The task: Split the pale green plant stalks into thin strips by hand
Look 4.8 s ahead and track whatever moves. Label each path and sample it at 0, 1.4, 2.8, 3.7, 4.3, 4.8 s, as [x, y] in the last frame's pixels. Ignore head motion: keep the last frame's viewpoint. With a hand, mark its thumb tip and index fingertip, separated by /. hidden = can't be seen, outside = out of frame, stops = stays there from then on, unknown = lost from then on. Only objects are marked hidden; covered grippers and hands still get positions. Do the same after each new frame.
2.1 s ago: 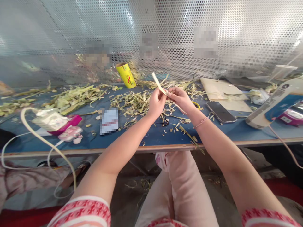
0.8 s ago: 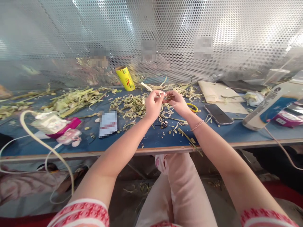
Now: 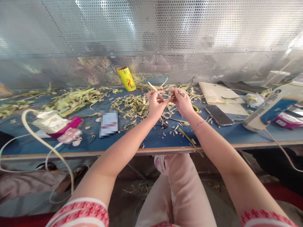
pale green plant stalk: [166, 94] [167, 95] [170, 95] stops
left hand: [172, 98]/[164, 93] [165, 93]/[160, 92] [173, 99]/[173, 98] [169, 97]/[167, 98] [170, 95]/[169, 98] [171, 94]/[168, 99]
right hand: [174, 88]/[170, 91] [173, 89]/[172, 93] [173, 90]/[167, 93] [169, 92]/[169, 96] [169, 92]/[172, 98] [171, 90]/[173, 96]

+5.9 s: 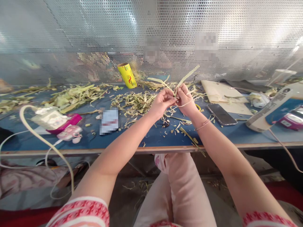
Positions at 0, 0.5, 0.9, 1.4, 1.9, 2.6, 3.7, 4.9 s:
left hand: [178, 99]/[173, 95] [176, 95]/[173, 96] [175, 94]/[172, 96] [174, 95]/[172, 99] [175, 98]/[174, 100] [174, 96]/[170, 105] [169, 95]/[161, 99] [174, 98]/[172, 102]
right hand: [176, 86]/[177, 92] [176, 86]/[177, 91] [176, 86]/[178, 92] [174, 91]/[177, 95] [172, 93]/[176, 96] [171, 95]/[175, 98] [180, 93]/[179, 90] [174, 93]/[172, 94]

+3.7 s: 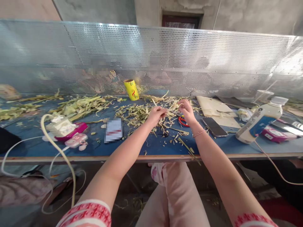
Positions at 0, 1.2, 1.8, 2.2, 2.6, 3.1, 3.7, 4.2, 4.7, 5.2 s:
left hand: [169, 108]/[162, 112] [173, 112]/[171, 115] [172, 110]/[170, 114] [172, 111]/[170, 116] [173, 111]/[171, 117] [171, 109]/[170, 112] [172, 115]/[171, 116] [175, 117]/[171, 120] [176, 117]/[173, 121] [174, 114]/[172, 118]
right hand: [178, 107]/[177, 105] [173, 107]/[171, 108] [177, 103]/[175, 106] [177, 103]/[173, 110] [177, 103]/[173, 105] [179, 102]/[179, 105] [176, 105]/[176, 108] [171, 111]/[172, 112] [173, 107]/[171, 110] [178, 103]/[176, 104]

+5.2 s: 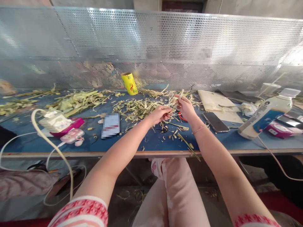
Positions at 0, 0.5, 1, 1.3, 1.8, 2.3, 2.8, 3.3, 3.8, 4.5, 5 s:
pale green plant stalk: [174, 105] [172, 109] [171, 108] [170, 107] [168, 106] [170, 106] [171, 104] [167, 102] [169, 102] [167, 101] [170, 100]
left hand: [174, 109]/[171, 113] [175, 112]/[169, 114] [171, 110]/[170, 106] [170, 105]/[168, 104] [170, 103]/[168, 106] [170, 103]/[167, 106] [172, 104]/[168, 108] [160, 97]/[159, 102] [168, 100]/[169, 102] [164, 98]/[167, 104] [167, 100]/[166, 106]
right hand: [177, 97]/[175, 98] [172, 103]/[176, 107] [170, 105]/[173, 108] [170, 105]/[172, 107] [169, 103]/[172, 104] [174, 96]/[174, 104] [175, 98]/[174, 101] [175, 95]/[171, 99] [170, 99]/[168, 104] [168, 100]/[164, 102] [175, 95]/[170, 99]

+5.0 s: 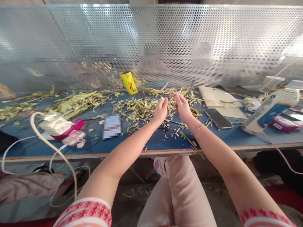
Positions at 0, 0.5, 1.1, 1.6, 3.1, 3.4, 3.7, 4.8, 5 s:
left hand: [168, 98]/[166, 104] [158, 95]/[161, 103] [171, 99]/[167, 106] [168, 100]/[167, 104] [169, 107]/[168, 105] [169, 106]/[168, 106] [170, 104]/[170, 104] [169, 99]/[168, 103] [166, 98]/[166, 103]
right hand: [176, 92]/[170, 97] [178, 91]/[173, 93] [174, 94]/[170, 98] [170, 98]/[172, 105] [177, 91]/[175, 99] [179, 90]/[177, 99] [180, 90]/[178, 98] [170, 96]/[174, 102] [169, 100]/[172, 104]

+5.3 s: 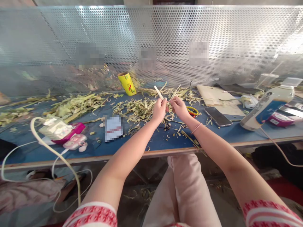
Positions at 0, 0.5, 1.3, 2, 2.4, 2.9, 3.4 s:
left hand: [167, 97]/[167, 102] [158, 98]/[161, 101] [168, 103]/[165, 105] [169, 102]/[168, 103] [167, 104]/[166, 106] [167, 108]/[165, 108] [166, 95]/[165, 102]

